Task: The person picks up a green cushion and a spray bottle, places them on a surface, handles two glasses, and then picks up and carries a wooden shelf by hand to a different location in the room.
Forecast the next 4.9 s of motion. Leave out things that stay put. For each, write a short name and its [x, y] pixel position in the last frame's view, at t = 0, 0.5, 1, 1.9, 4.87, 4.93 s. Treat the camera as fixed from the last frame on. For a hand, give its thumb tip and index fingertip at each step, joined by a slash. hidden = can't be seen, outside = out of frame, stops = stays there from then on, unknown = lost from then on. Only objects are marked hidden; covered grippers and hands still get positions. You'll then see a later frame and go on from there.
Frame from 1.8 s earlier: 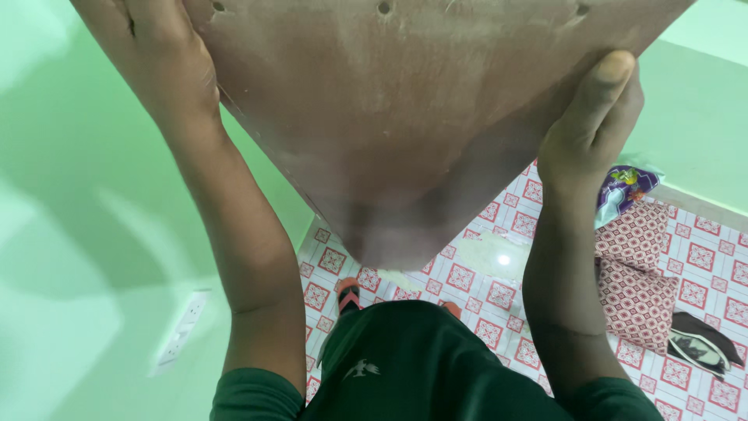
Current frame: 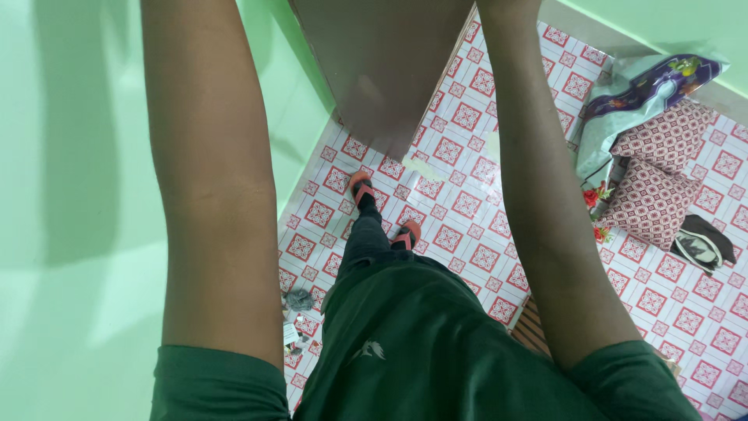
tall brown wooden shelf: hidden [376, 60] [383, 48] [391, 51] [375, 49] [378, 33]

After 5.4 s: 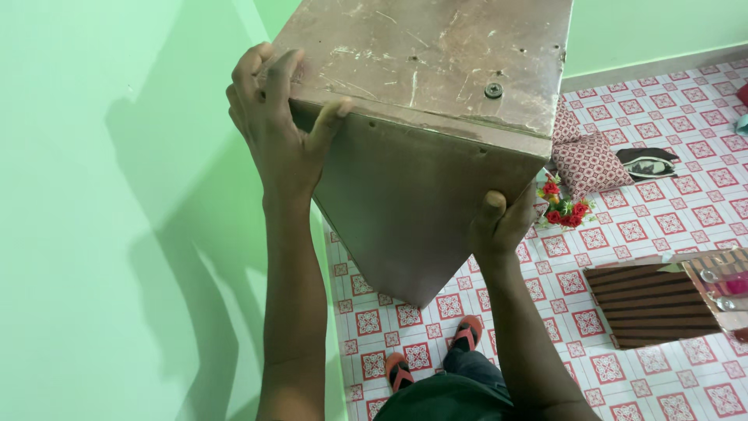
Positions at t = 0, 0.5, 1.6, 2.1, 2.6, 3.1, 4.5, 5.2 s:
tall brown wooden shelf: [415, 146] [544, 126] [560, 175] [572, 191] [586, 208] [562, 209] [475, 177] [347, 304]
left hand: [350, 96]/[296, 57] [547, 78]/[471, 31] unknown
right hand: [495, 195]/[512, 159] [688, 121]/[665, 95] [746, 118]/[691, 117] unknown

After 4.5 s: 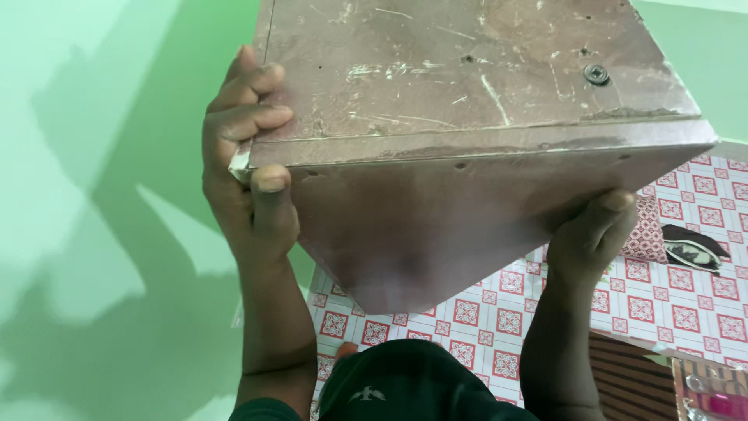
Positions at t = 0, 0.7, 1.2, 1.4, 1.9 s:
tall brown wooden shelf: [450, 170] [272, 240] [249, 271] [248, 278] [253, 309]
left hand: [278, 180]/[281, 117] outside/[60, 189] [23, 264]/[67, 186] [58, 271]/[65, 192] [30, 290]/[31, 170]
right hand: [628, 203]/[580, 211] [389, 362]/[395, 325] [389, 356]/[411, 301] [383, 358]/[407, 294] [387, 348]/[389, 292]

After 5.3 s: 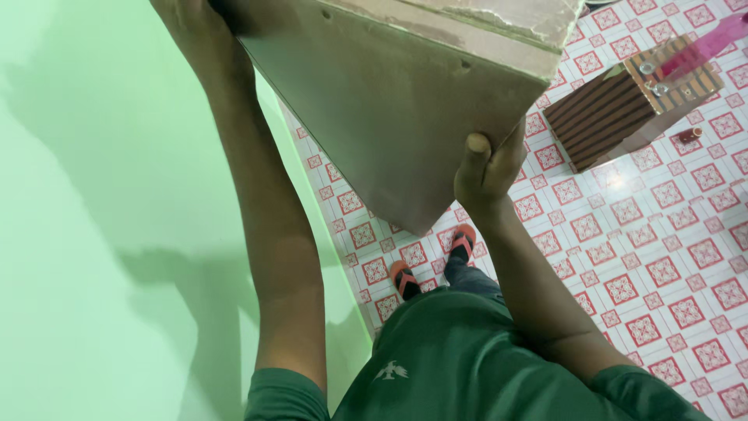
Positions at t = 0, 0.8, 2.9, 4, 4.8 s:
tall brown wooden shelf: [397, 99] [605, 53] [608, 152] outside outside
right hand: [475, 138]/[493, 97] outside/[724, 30] outside outside outside

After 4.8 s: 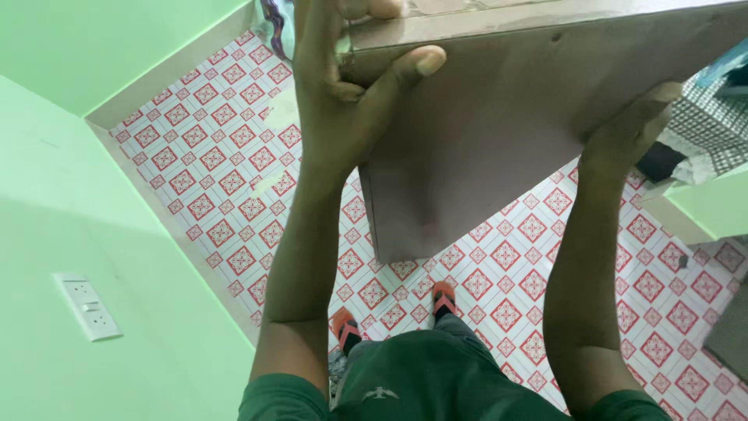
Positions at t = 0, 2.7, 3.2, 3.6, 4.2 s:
tall brown wooden shelf: [485, 117] [499, 203] [563, 167] [556, 142] [489, 268]
left hand: [444, 54]/[386, 6] [448, 261]/[446, 279] [705, 261]/[625, 257] [695, 280]/[603, 258] outside
right hand: [665, 107]/[653, 60] [552, 28]/[519, 30] [605, 38]/[547, 30] [604, 52]/[550, 68] [584, 183]/[523, 170]

